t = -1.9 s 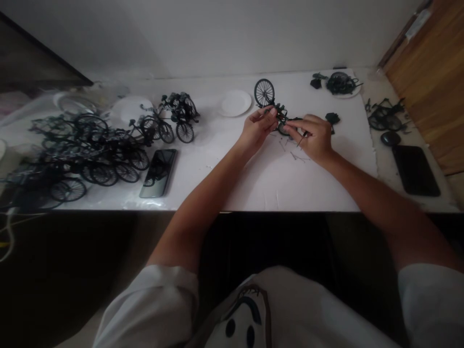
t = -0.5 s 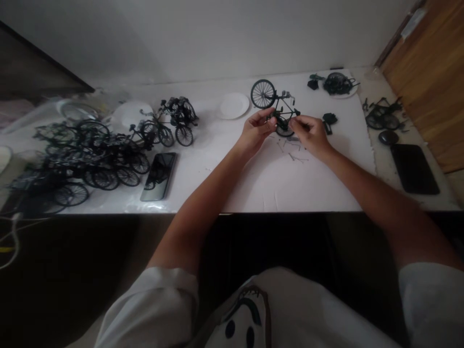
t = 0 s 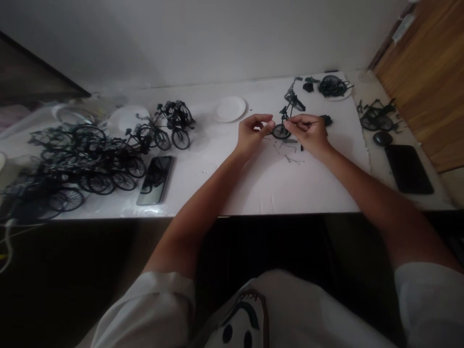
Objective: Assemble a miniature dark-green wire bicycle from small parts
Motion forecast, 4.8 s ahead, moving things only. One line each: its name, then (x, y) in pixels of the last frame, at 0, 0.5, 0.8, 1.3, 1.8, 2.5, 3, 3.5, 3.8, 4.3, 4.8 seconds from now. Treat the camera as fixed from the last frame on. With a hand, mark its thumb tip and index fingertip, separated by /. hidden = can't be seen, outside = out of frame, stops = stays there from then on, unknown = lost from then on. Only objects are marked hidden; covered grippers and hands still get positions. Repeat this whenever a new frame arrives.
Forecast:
miniature dark-green bicycle: (287, 112) (276, 117) (276, 118) (276, 119) (277, 120) stops
small thin screwdriver: hidden hidden (297, 120) (292, 122) (292, 123) (289, 125) stops
left hand: (276, 122)/(272, 118) (283, 129)/(278, 124) (278, 127)/(276, 122) (279, 126)/(275, 123) (279, 129)/(276, 125) (277, 133)/(277, 128) stops
right hand: (284, 123)/(286, 125) (279, 132)/(282, 129) (298, 120)/(289, 111) (287, 119)/(288, 121) (288, 119)/(288, 122) (291, 115)/(296, 135) (284, 120)/(293, 137) (281, 126)/(288, 129) (287, 120)/(291, 134) (281, 125)/(287, 130) (283, 124)/(291, 136)

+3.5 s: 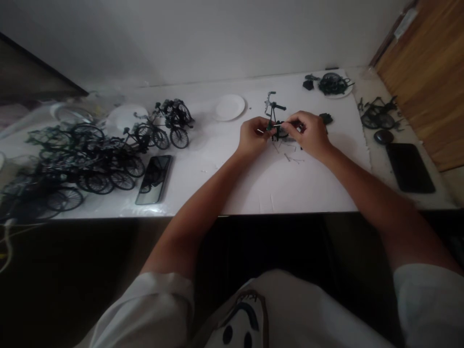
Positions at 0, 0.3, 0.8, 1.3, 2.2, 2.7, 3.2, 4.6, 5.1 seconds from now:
small thin screwdriver: (286, 125) (287, 124) (287, 124) (286, 125) (381, 104) hidden hidden (442, 155) (441, 155)
right hand: (280, 124)/(287, 127) (286, 118)/(291, 133) (280, 123)/(286, 128) (282, 122)/(291, 134) (353, 106)/(378, 99) unknown

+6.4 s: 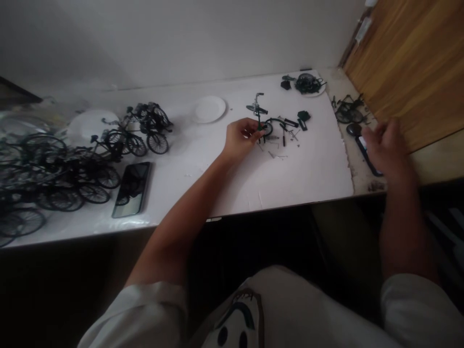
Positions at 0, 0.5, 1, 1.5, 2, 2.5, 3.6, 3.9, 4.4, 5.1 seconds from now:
miniature dark-green bicycle: (260, 120) (261, 117) (255, 115) (257, 117) (257, 118) (256, 117) (251, 116) stops
small thin screwdriver: hidden (294, 114) (277, 116) (275, 120) (273, 120) (275, 118) (281, 130) (280, 124) (282, 113) (285, 113)
left hand: (263, 132)/(261, 129) (263, 129)/(260, 126) (259, 128)/(257, 126) (262, 128)/(256, 126) (263, 125)/(258, 126) (265, 127)/(260, 127) (255, 119)/(252, 119) (254, 115)/(250, 120) (262, 125)/(254, 119) (263, 124)/(254, 119)
right hand: (364, 133)/(375, 132) (277, 123)/(271, 120) (265, 114)/(268, 123) (261, 116)/(261, 126) (258, 119)/(262, 124) (258, 119)/(261, 125) (269, 142)/(274, 138) (268, 135)/(272, 132) (263, 122)/(270, 121) (264, 115)/(268, 115)

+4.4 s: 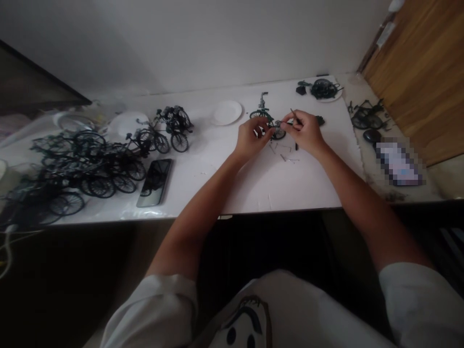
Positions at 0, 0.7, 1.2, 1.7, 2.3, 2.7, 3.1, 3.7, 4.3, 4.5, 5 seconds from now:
small thin screwdriver: (297, 117) (300, 117) (297, 122) (297, 123) (299, 118) (322, 103) (304, 123) (305, 118) (292, 130) (289, 130) (286, 132)
curved dark miniature fender: hidden hidden hidden hidden hidden (291, 123) (289, 124) (289, 116) (276, 128) stops
left hand: (276, 129)/(269, 123) (277, 128)/(269, 123) (281, 131)/(270, 128) (281, 130)/(271, 131) (275, 122)/(270, 131) (271, 116)/(269, 127) (269, 116)/(267, 125) (268, 116)/(264, 123) (266, 112)/(262, 122) stops
right hand: (278, 126)/(284, 125) (279, 119)/(283, 119) (273, 122)/(279, 124) (272, 121)/(278, 126) (278, 117)/(281, 117) (304, 95)/(304, 99) (296, 126)/(297, 124) (298, 123)/(299, 123) (279, 133)/(284, 135) (274, 137)/(280, 136) (268, 134)/(275, 137)

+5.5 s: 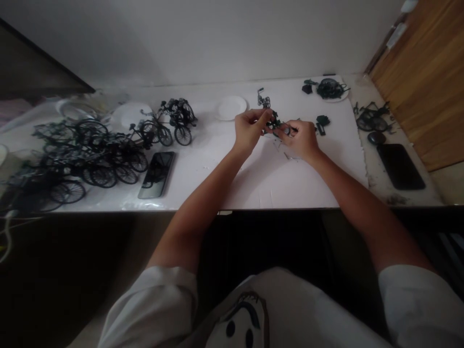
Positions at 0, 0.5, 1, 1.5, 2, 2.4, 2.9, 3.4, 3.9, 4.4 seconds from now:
small thin screwdriver: (291, 129) (291, 129) (291, 128) (292, 129) (292, 129) (292, 129) (291, 128) (295, 130) (295, 123) (295, 117)
left hand: (274, 106)/(271, 118) (273, 107)/(271, 118) (272, 106)/(270, 118) (273, 106)/(271, 119) (273, 107)/(271, 118) (272, 108)/(270, 117) (273, 108)/(270, 115) (271, 108)/(267, 112) (270, 110)/(264, 111) (269, 112)/(263, 114)
right hand: (274, 130)/(281, 135) (274, 130)/(281, 135) (276, 131)/(281, 134) (276, 133)/(280, 134) (276, 133)/(282, 134) (275, 133)/(281, 135) (271, 133)/(280, 134) (280, 142)/(287, 137) (282, 130)/(287, 131) (284, 118)/(288, 125)

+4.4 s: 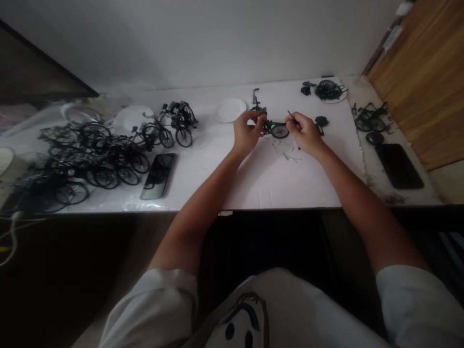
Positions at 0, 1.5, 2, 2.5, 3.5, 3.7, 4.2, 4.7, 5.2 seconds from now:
miniature dark-green bicycle: (267, 119) (270, 118) (272, 119) (272, 119) (278, 122) stops
small thin screwdriver: (293, 118) (292, 126) (288, 129) (288, 130) (286, 137) stops
left hand: (268, 113)/(262, 116) (272, 119)/(268, 123) (274, 123)/(269, 126) (276, 124)/(270, 127) (279, 131)/(274, 133) (279, 131)/(277, 132) (271, 117)/(274, 128) (275, 131)/(275, 129) (276, 134)/(275, 130)
right hand: (282, 119)/(286, 126) (278, 129)/(284, 130) (278, 130)/(286, 136) (277, 129)/(288, 137) (272, 143)/(283, 138) (272, 142)/(282, 137) (270, 143)/(278, 133) stops

